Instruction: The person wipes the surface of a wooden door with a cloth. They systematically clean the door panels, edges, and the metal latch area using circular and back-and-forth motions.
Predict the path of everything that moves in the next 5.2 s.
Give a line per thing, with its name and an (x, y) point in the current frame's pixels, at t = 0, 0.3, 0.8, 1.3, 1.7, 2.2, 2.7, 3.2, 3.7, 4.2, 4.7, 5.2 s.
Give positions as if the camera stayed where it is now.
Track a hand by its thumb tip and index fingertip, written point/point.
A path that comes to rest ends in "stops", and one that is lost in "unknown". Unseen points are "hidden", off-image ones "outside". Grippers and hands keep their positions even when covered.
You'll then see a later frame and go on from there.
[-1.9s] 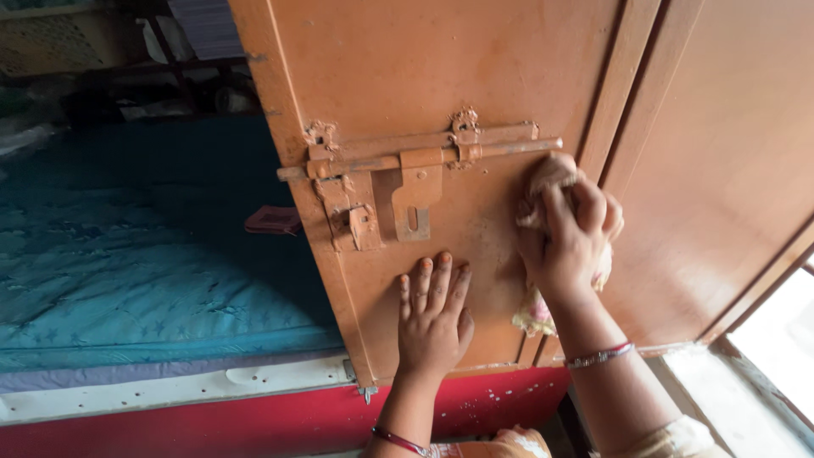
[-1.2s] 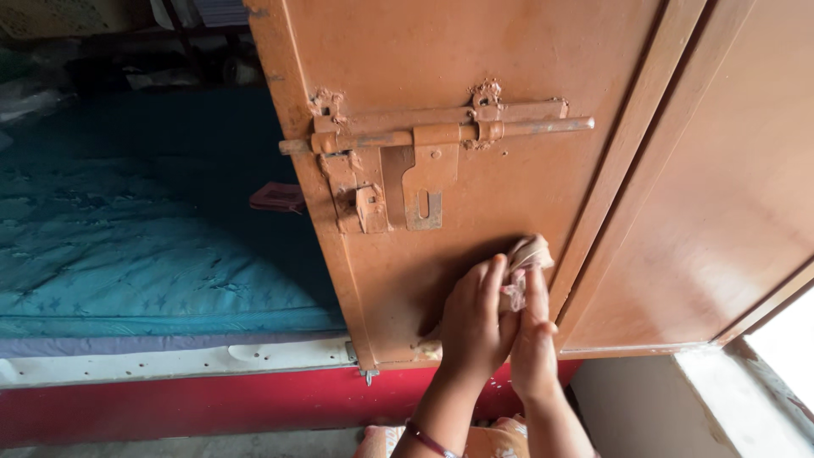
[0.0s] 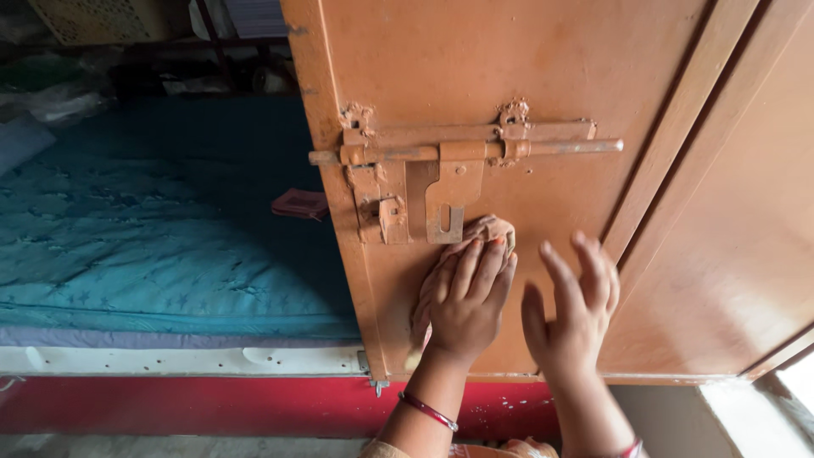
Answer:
pink and yellow floral cloth: (464, 261) (460, 260) (472, 250) (448, 278) (455, 237) (424, 271) (549, 291) (491, 322) (455, 312) (440, 309) (471, 313) (522, 323)
slotted metal latch hasp: (453, 192) (453, 192) (453, 192) (462, 201) (462, 213) (455, 180) stops
left hand: (505, 279)/(513, 250) (483, 283)/(486, 263) (500, 270)/(505, 241) (478, 308)/(476, 282) (491, 226)/(486, 203) (466, 278)/(464, 259) (423, 298)/(398, 264) (328, 291)/(357, 259) (318, 319)/(358, 277) (315, 324)/(358, 284) (393, 341)/(373, 304) (448, 333)/(427, 304)
right hand: (532, 283)/(547, 250) (527, 185)/(549, 137) (531, 182)/(556, 143) (456, 255)/(490, 206) (474, 267)/(525, 204) (500, 262)/(511, 238) (553, 290)/(603, 265) (444, 326)/(425, 307) (412, 318)/(387, 300) (391, 322)/(369, 301) (438, 323)/(416, 301) (499, 324)/(483, 311)

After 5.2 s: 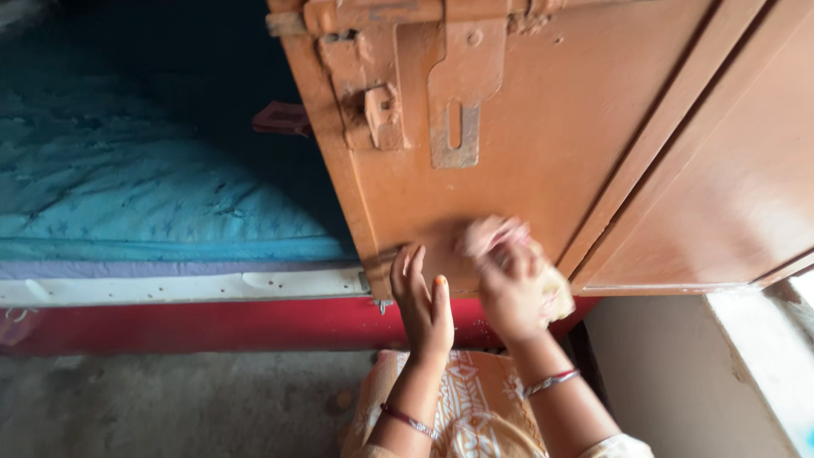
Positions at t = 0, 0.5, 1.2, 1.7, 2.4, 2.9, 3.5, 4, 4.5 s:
pink and yellow floral cloth: (519, 261) (552, 203) (587, 215) (510, 269) (460, 286) (546, 298) (487, 299) (455, 296) (372, 293)
left hand: (442, 275)/(419, 246) (462, 283)/(437, 250) (481, 282)/(467, 247) (459, 295)/(438, 271) (420, 294)/(430, 289) (396, 295)/(424, 286) (418, 300)/(448, 299) (452, 307)/(460, 303) (361, 290)/(365, 281)
right hand: (494, 263)/(479, 251) (533, 231)/(548, 198) (550, 248)/(592, 207) (491, 289)/(515, 262) (465, 311)/(457, 283) (543, 297)/(564, 285) (504, 276)/(504, 275) (461, 293)/(455, 289) (480, 285)/(476, 275)

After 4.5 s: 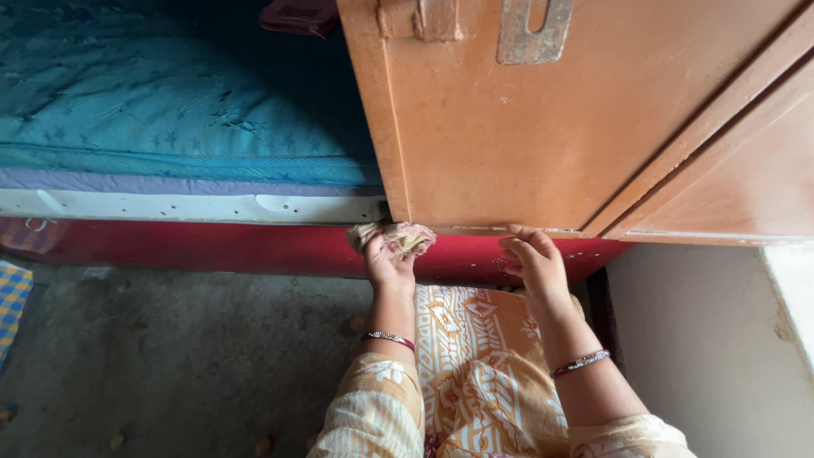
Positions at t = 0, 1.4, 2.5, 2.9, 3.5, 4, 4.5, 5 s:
pink and yellow floral cloth: (394, 239) (396, 160) (548, 130) (457, 198) (430, 167) (484, 186) (466, 211) (486, 127)
left hand: (383, 235)/(388, 226) (440, 179)/(407, 167) (421, 185)/(375, 145) (330, 171)/(372, 130) (311, 185)/(385, 151) (350, 183)/(385, 157) (352, 186)/(381, 162) (364, 189)/(387, 164)
right hand: (514, 240)/(510, 229) (500, 237)/(492, 229) (533, 160)/(563, 125) (441, 223)/(431, 193) (409, 198)/(400, 160) (479, 214)/(478, 171) (479, 240)/(452, 223) (458, 168)/(465, 138)

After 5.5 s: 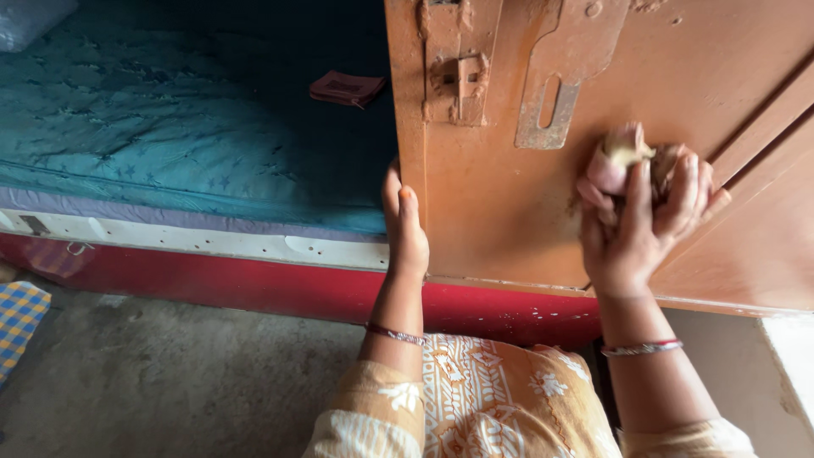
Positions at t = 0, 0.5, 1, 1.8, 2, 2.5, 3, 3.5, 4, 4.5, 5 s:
pink and yellow floral cloth: (632, 172) (589, 218) (556, 222) (628, 159) (604, 117) (700, 105) (647, 217) (529, 236) (476, 231) (460, 228) (475, 250)
left hand: (403, 193)/(404, 160) (414, 193)/(411, 155) (413, 208)/(412, 176) (417, 209)/(415, 179) (418, 208)/(412, 179) (417, 207)/(413, 177) (412, 209)/(403, 178) (399, 226)/(407, 190) (377, 226)/(406, 195) (372, 232)/(409, 206) (386, 239)/(404, 210)
right hand: (599, 196)/(631, 173) (562, 230)/(557, 223) (529, 241)/(518, 228) (594, 186)/(606, 157) (557, 145)/(562, 121) (648, 142)/(681, 95) (615, 229)/(647, 201) (517, 254)/(499, 232) (461, 259)/(439, 232) (441, 252)/(424, 229) (455, 285)/(435, 262)

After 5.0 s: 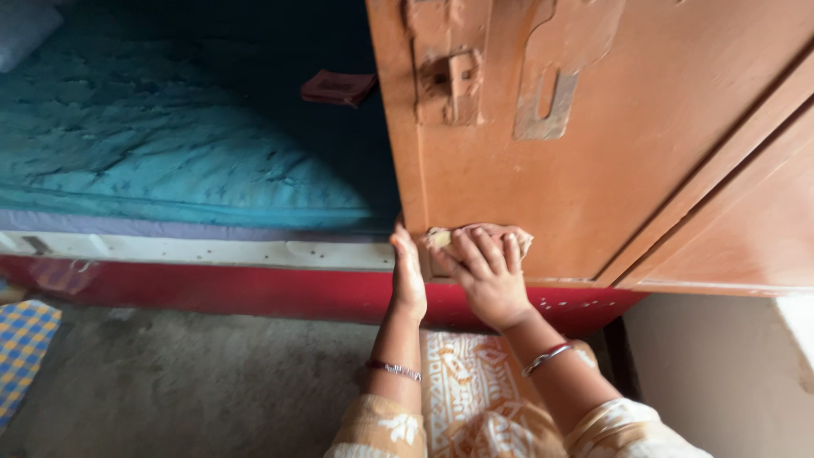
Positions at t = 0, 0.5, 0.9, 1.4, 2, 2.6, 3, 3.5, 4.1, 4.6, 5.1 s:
pink and yellow floral cloth: (478, 244) (536, 257) (466, 271) (531, 279) (620, 252) (630, 259) (667, 235) (700, 192) outside outside (749, 0)
left hand: (389, 237)/(405, 207) (405, 265)/(407, 240) (393, 278)/(409, 263) (422, 287)/(466, 276) (518, 295)/(518, 295) (540, 342)/(537, 319) (623, 253)/(630, 218) (637, 97)/(636, 21) (632, 85)/(625, 23) (636, 96)/(621, 47) (611, 115)/(607, 63)
right hand: (459, 280)/(438, 258) (519, 284)/(497, 261) (453, 301)/(433, 279) (515, 310)/(495, 291) (593, 282)/(605, 254) (603, 279)/(610, 258) (627, 249)/(641, 225) (650, 211)/(678, 179) (755, 69)/outside outside (669, 52)/(693, 4)

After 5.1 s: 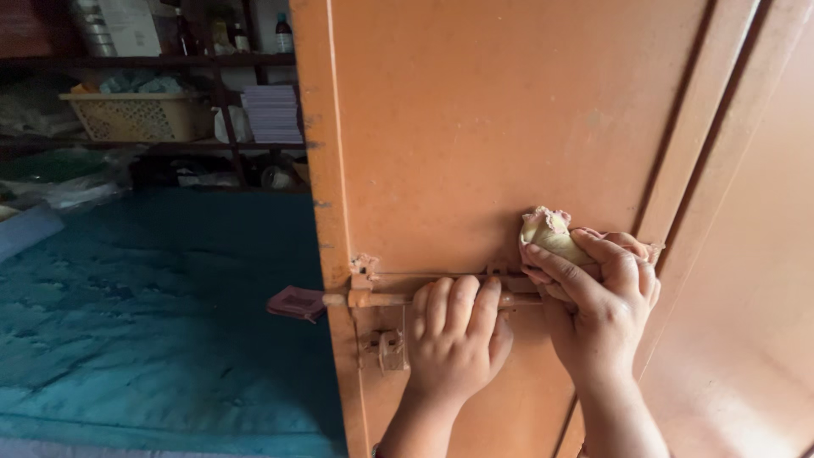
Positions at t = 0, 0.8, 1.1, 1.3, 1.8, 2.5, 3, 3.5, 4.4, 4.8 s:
pink and yellow floral cloth: (570, 248) (551, 220) (524, 258) (523, 261) (543, 327) (589, 168) outside outside outside outside
left hand: (500, 315)/(489, 279) (497, 322)/(486, 294) (496, 327)/(485, 304) (495, 330)/(485, 306) (490, 377)/(476, 381) (545, 271)/(531, 219) (604, 81)/(596, 34) outside outside outside
right hand: (531, 273)/(534, 248) (524, 237)/(519, 239) (503, 283)/(488, 264) (500, 290)/(486, 275) (483, 340)/(486, 322) (551, 208)/(535, 168) (634, 15)/outside outside outside outside

